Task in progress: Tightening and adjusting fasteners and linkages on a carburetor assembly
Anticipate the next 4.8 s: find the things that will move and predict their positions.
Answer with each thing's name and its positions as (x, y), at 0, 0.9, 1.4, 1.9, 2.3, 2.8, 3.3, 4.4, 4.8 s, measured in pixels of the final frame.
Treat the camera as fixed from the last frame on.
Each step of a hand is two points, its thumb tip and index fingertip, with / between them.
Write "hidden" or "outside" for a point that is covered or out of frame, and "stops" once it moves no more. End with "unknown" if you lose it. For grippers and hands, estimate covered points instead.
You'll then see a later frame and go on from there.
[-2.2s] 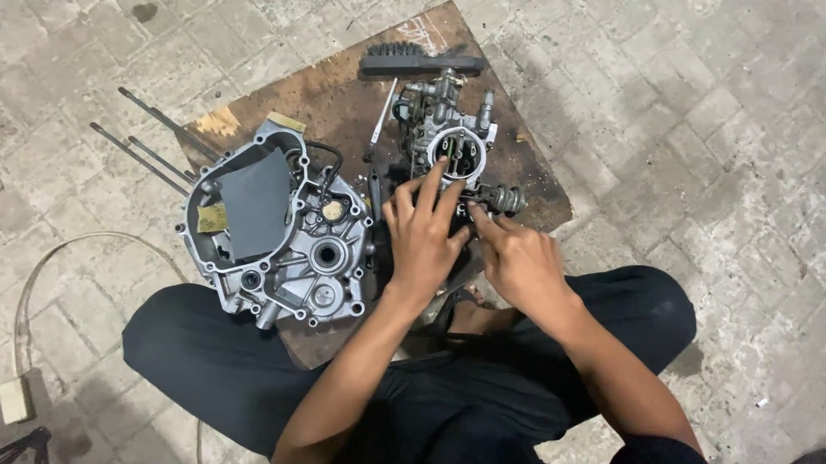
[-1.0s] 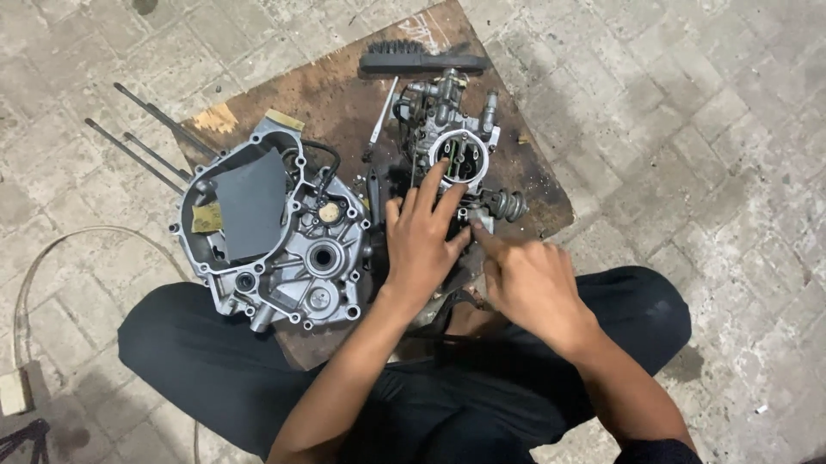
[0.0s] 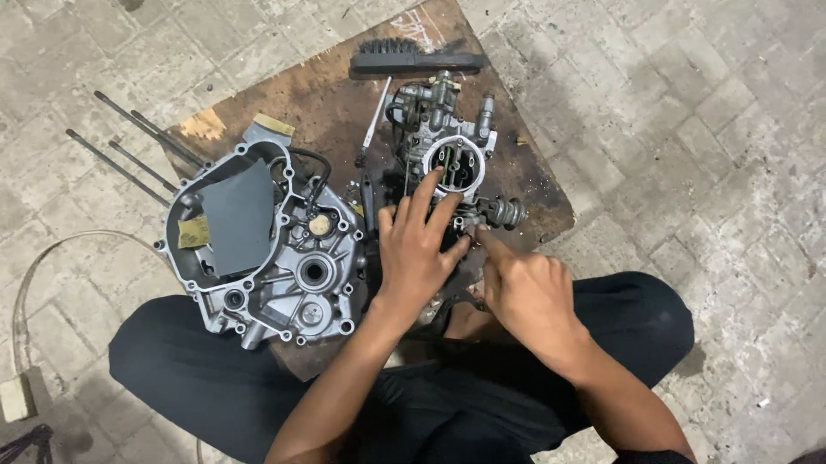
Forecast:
small folded brown sandpaper strip: hidden hidden hidden hidden hidden hidden (542, 227) (515, 226) (513, 213)
left hand: (463, 237)/(458, 197) (463, 241)/(460, 201) (460, 242)/(461, 200) (464, 242)/(465, 201) (468, 239)/(466, 200) (476, 238)/(469, 200) (474, 235)/(467, 200) (474, 235)/(472, 195) (478, 237)/(477, 195)
right hand: (496, 261)/(482, 231) (488, 258)/(472, 220) (486, 277)/(475, 234) (489, 261)/(481, 217) (493, 265)/(481, 218) (519, 260)/(496, 230) (544, 236)/(548, 224) (509, 223)/(511, 221) (515, 209)/(509, 218)

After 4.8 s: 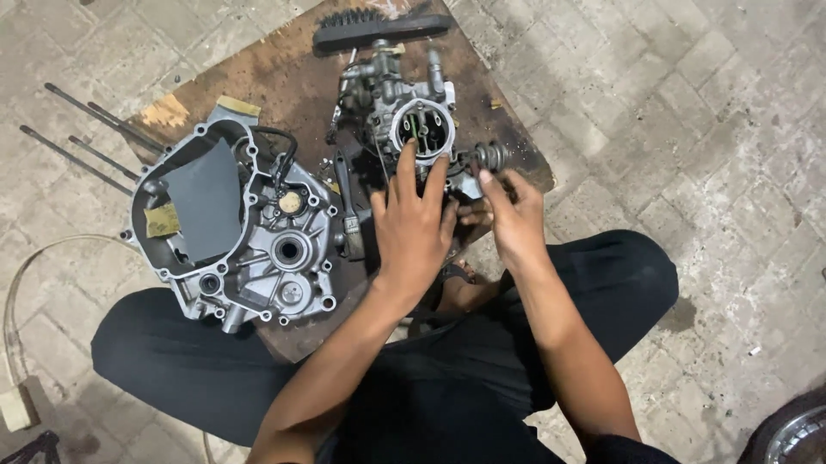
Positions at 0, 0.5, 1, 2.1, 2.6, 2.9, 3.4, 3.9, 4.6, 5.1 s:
small folded brown sandpaper strip: (485, 179) (493, 176) (489, 175) (485, 163) (491, 173) (486, 175) (489, 174) (486, 174) (493, 168) (492, 164)
left hand: (449, 204)/(444, 160) (459, 219)/(454, 175) (449, 253)/(452, 182) (424, 245)/(425, 175) (423, 245)/(424, 177) (422, 246)/(426, 178) (420, 241)/(428, 178) stops
right hand: (487, 175)/(483, 184) (482, 175)/(493, 175) (485, 182)/(487, 173) (477, 162)/(474, 159) (483, 174)/(488, 173) (481, 179)/(481, 176) (483, 174)/(485, 173) (483, 172)/(482, 170) (489, 161)/(485, 161) (494, 170)/(492, 165)

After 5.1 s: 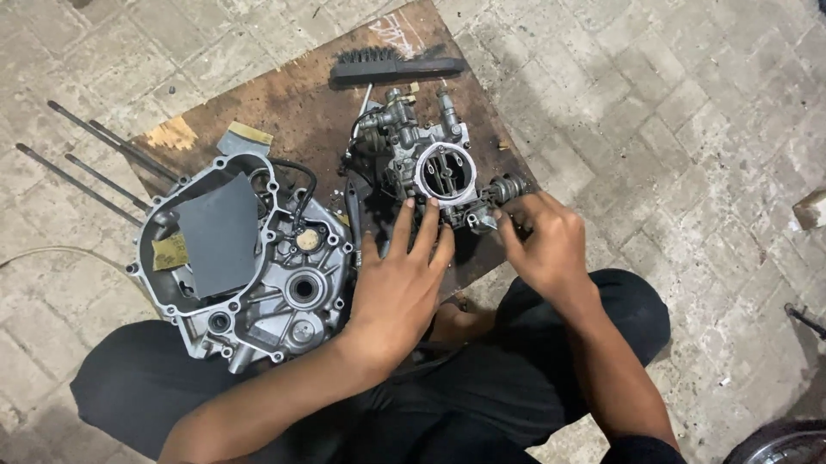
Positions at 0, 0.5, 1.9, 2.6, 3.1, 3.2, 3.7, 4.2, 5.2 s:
right hand: (506, 219)/(505, 214) (489, 214)/(492, 215) (494, 224)/(493, 225) (485, 217)/(485, 217) (492, 223)/(492, 219) (498, 220)/(500, 216) (485, 215)/(489, 215) (490, 218)/(493, 219) (498, 218)/(500, 218)

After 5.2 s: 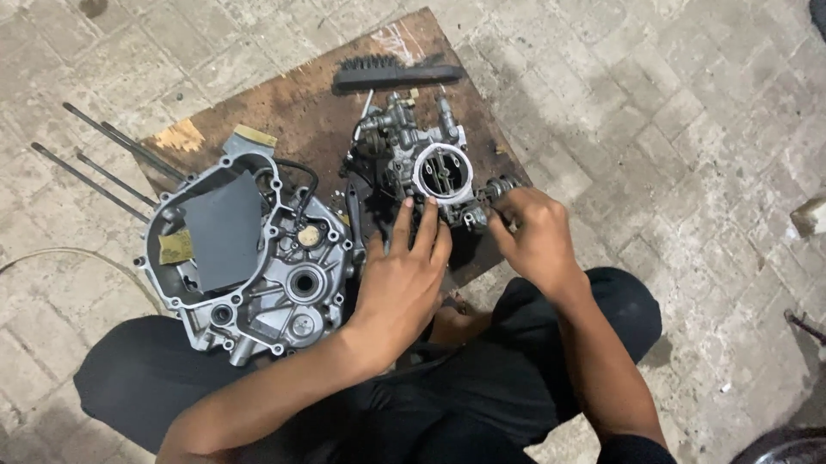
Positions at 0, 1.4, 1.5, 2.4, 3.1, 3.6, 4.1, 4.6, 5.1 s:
metal carburetor assembly: (431, 162) (424, 162) (425, 161) (423, 168) (423, 176) (430, 174) (423, 173) (443, 172) (445, 174)
small folded brown sandpaper strip: (499, 215) (511, 185) (508, 181) (505, 191) (527, 227) (512, 190) (551, 199) (531, 212) (520, 222)
left hand: (432, 290)/(438, 225) (442, 286)/(438, 223) (441, 289)/(438, 223) (438, 297)/(439, 221) (436, 298)/(434, 227) (504, 225)/(479, 179) (481, 232)/(465, 198) (497, 249)/(488, 213) (497, 253)/(491, 218)
right hand: (494, 216)/(496, 215) (511, 186)/(509, 181) (506, 181)/(502, 177) (509, 188)/(498, 189) (524, 232)/(517, 227) (508, 191)/(512, 188) (549, 205)/(546, 190) (525, 211)/(522, 204) (515, 225)/(516, 220)

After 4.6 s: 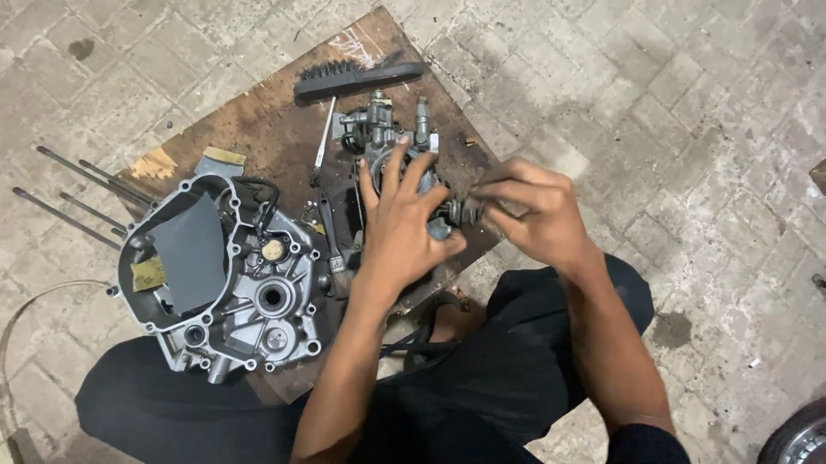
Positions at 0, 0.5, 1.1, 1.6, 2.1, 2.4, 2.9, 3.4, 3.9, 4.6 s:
metal carburetor assembly: (398, 168) (402, 169) (408, 170) (410, 172) (409, 171) (408, 170) (410, 171) (407, 170) (413, 169) (414, 174)
small folded brown sandpaper strip: (485, 201) (480, 211) (478, 202) (475, 202) (476, 209) (476, 217) (480, 197) (493, 204) (476, 222) (479, 215)
left hand: (461, 241)/(449, 205) (462, 245)/(452, 210) (461, 245)/(454, 212) (462, 252)/(454, 216) (463, 251)/(451, 211) (463, 249)/(452, 211) (465, 250)/(455, 214) (465, 252)/(453, 215) (465, 251)/(455, 213) (462, 228)/(467, 216)
right hand: (480, 200)/(473, 194) (474, 215)/(477, 210) (468, 219)/(485, 209) (468, 215)/(481, 212) (469, 219)/(485, 220) (475, 234)/(476, 229) (479, 202)/(478, 202) (502, 193)/(487, 179) (473, 214)/(482, 204) (490, 214)/(490, 199)

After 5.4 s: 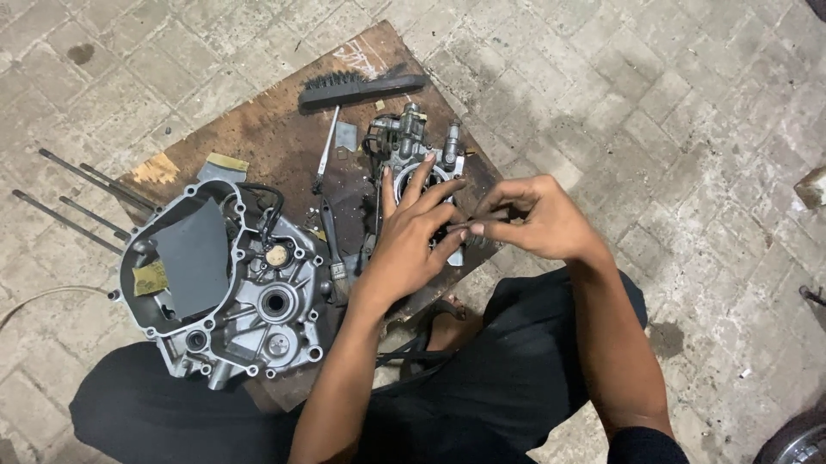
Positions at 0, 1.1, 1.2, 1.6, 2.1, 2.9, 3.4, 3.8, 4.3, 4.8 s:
small folded brown sandpaper strip: (466, 227) (483, 216) (482, 215) (481, 212) (481, 201) (484, 204) (477, 212) stops
left hand: (465, 235)/(460, 231) (461, 248)/(457, 231) (462, 250)/(458, 232) (466, 253)/(458, 231) (459, 256)/(456, 235) (475, 245)/(458, 224) (475, 246)/(460, 222) (476, 247)/(459, 222) (474, 247)/(459, 223) (470, 248)/(459, 221)
right hand: (480, 231)/(478, 219) (483, 227)/(485, 215) (487, 227)/(487, 214) (482, 221)/(476, 206) (483, 213)/(481, 201) (490, 221)/(476, 196) (488, 224)/(481, 213) (489, 222)/(477, 209) (480, 217)/(482, 207) (478, 214)/(477, 206)

